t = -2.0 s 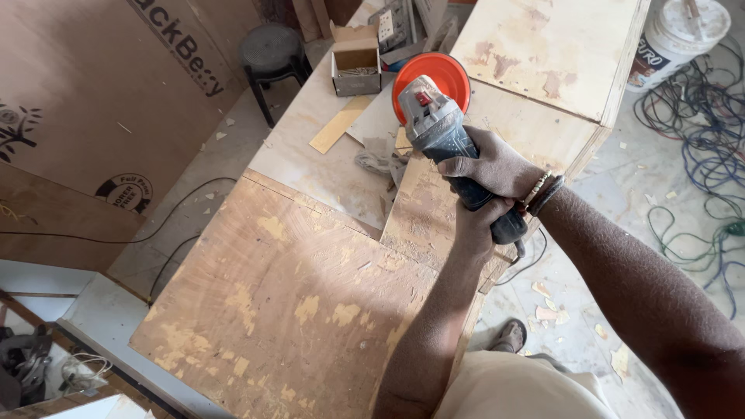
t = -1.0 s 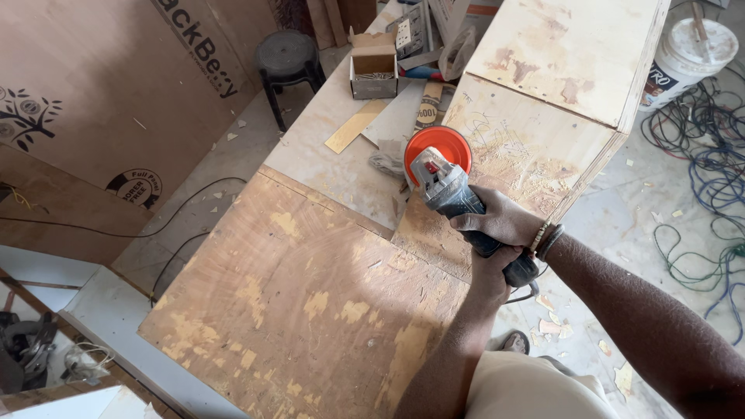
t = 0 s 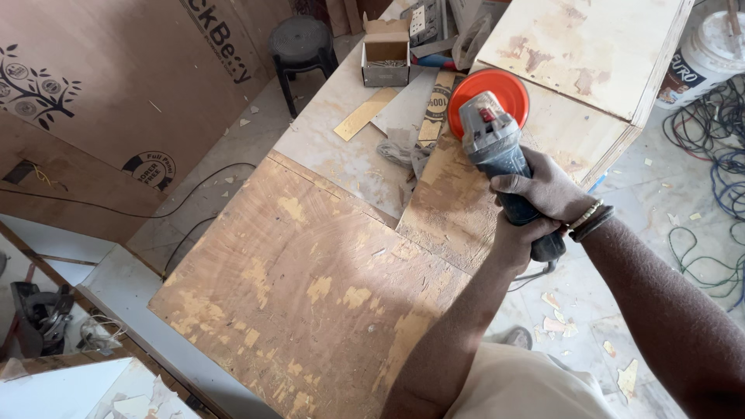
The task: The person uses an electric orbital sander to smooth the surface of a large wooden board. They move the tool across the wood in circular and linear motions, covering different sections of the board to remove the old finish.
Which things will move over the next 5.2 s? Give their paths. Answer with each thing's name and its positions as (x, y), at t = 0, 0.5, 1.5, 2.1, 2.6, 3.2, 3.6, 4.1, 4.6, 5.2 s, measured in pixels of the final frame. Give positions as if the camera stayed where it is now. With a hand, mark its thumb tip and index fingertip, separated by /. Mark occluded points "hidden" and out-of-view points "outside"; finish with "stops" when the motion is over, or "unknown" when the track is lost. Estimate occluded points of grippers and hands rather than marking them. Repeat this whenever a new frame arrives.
angle grinder with orange sanding disc: (501, 159) (502, 158) (513, 185) (527, 215) (552, 241) (570, 260) (589, 266) (601, 281) (580, 301) (605, 267)
left hand: (553, 222)/(551, 213) (553, 220)/(551, 210) (566, 242)/(558, 222) (585, 273)/(572, 247) (610, 304)/(594, 278) (626, 323)/(607, 291) (641, 325)/(628, 299) (659, 338)/(646, 311) (643, 357)/(640, 330) (653, 330)/(648, 304)
right hand: (497, 182)/(495, 165) (498, 180)/(498, 163) (511, 206)/(511, 189) (526, 238)/(523, 214) (554, 268)/(544, 237) (581, 294)/(571, 260) (605, 302)/(593, 258) (617, 318)/(602, 279) (585, 334)/(572, 306) (616, 300)/(606, 277)

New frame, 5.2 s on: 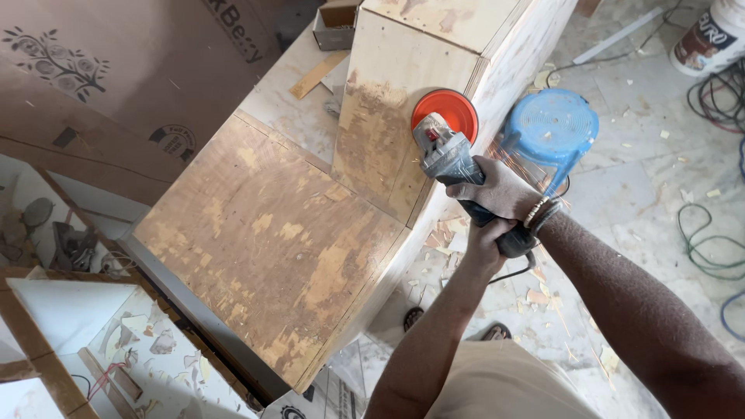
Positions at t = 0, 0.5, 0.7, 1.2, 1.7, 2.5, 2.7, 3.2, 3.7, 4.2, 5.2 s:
angle grinder with orange sanding disc: (459, 170) (427, 209) (437, 204) (427, 211) (439, 200) (423, 172) (443, 154) (436, 147) (408, 167) (419, 142) (392, 135)
left hand: (508, 225)/(511, 204) (484, 251)/(483, 228) (494, 250)/(490, 230) (480, 257)/(478, 234) (497, 247)/(491, 226) (481, 222)/(481, 209) (501, 208)/(501, 204) (492, 198)/(495, 190) (463, 205)/(464, 198) (473, 197)/(472, 192) (441, 186)/(445, 174)
right hand: (452, 193)/(462, 179) (422, 232)/(430, 215) (431, 226)/(440, 210) (419, 234)/(430, 217) (427, 223)/(435, 203) (411, 193)/(416, 176) (425, 176)/(429, 163) (421, 169)/(427, 158) (400, 186)/(408, 172) (400, 161)/(410, 149) (365, 150)/(378, 138)

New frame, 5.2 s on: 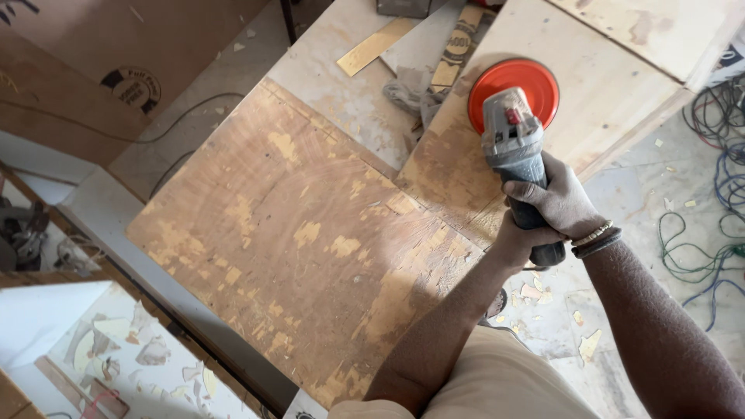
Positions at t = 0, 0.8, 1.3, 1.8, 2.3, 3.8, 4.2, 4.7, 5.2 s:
angle grinder with orange sanding disc: (518, 163) (515, 157) (476, 165) (463, 182) (498, 138) (444, 183) (437, 190) (447, 215) (550, 168)
left hand: (560, 235)/(558, 217) (562, 226)/(556, 209) (529, 225)/(526, 211) (517, 235)/(515, 218) (543, 206)/(541, 194) (494, 229)/(495, 214) (487, 236)/(485, 214) (499, 260)/(500, 238) (588, 242)/(584, 225)
right hand: (507, 188)/(509, 167) (501, 180)/(505, 161) (464, 186)/(470, 169) (455, 204)/(462, 187) (485, 160)/(487, 141) (435, 204)/(442, 183) (431, 211)/(437, 191) (442, 238)/(445, 215) (535, 195)/(536, 171)

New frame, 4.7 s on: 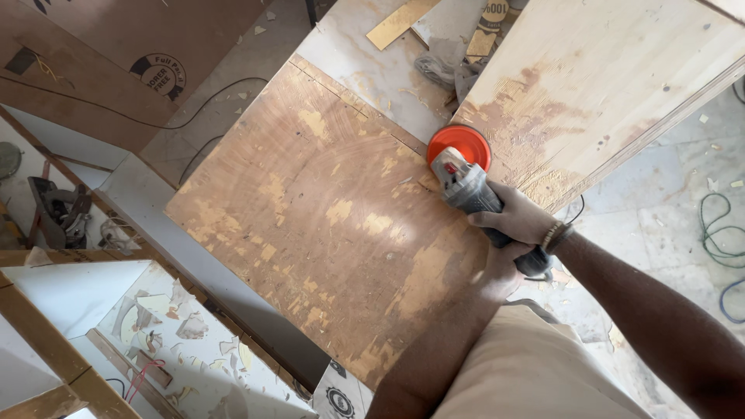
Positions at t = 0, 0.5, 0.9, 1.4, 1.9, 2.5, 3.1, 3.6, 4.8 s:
angle grinder with orange sanding disc: (477, 198) (591, 146) (520, 216) (613, 226) (634, 252) (573, 277) (596, 267) (580, 280) (599, 280)
left hand: (531, 244)/(532, 222) (629, 225)/(624, 208) (587, 264)/(581, 237) (665, 293)/(660, 292) (686, 315)/(676, 295) (625, 325)/(626, 298) (652, 319)/(641, 285) (635, 330)/(628, 297) (670, 335)/(657, 305)
right hand: (473, 221)/(475, 198) (578, 172)/(576, 149) (521, 242)/(520, 205) (611, 259)/(604, 226) (638, 290)/(631, 251) (587, 317)/(587, 286) (608, 307)/(603, 274) (596, 322)/(595, 294) (603, 317)/(599, 289)

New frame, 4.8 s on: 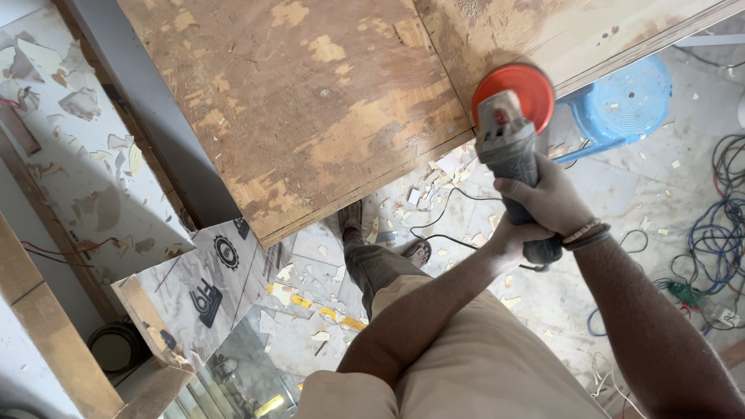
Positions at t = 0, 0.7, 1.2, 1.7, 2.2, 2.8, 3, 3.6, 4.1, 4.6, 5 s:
angle grinder with orange sanding disc: (512, 161) (505, 144) (503, 132) (504, 125) (496, 107) (469, 89) (477, 72) (479, 33) (446, 48) (461, 61) (436, 37)
left hand: (550, 230)/(553, 209) (544, 213)/(550, 194) (543, 200)/(549, 182) (542, 195)/(549, 174) (533, 179)/(541, 158) (508, 155)/(518, 134) (516, 143)/(523, 134) (516, 109)/(521, 108) (489, 115)/(495, 105) (500, 131)/(506, 121) (478, 101)/(484, 92)
right hand: (498, 183)/(507, 167) (493, 169)/(502, 158) (490, 155)/(500, 144) (491, 147)/(504, 134) (482, 130)/(494, 108) (458, 108)/(471, 82) (459, 90)/(471, 73) (461, 48)/(472, 41) (431, 65)/(446, 56) (444, 76)/(456, 67) (423, 51)/(431, 45)

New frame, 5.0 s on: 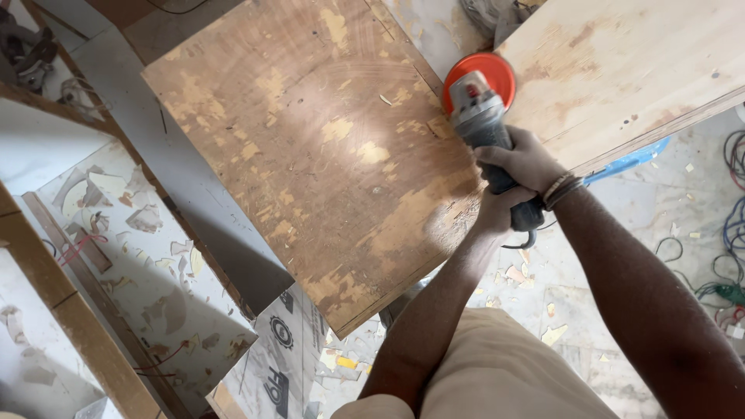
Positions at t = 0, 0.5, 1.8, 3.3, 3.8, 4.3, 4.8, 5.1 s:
angle grinder with orange sanding disc: (484, 133) (489, 154) (536, 169) outside outside outside outside outside
left hand: (531, 188)/(531, 175) (535, 210)/(538, 199) (579, 230)/(583, 208) outside outside outside outside outside
right hand: (480, 153)/(481, 142) (483, 175)/(488, 164) (528, 192)/(533, 171) (738, 147)/(729, 130) outside outside outside outside

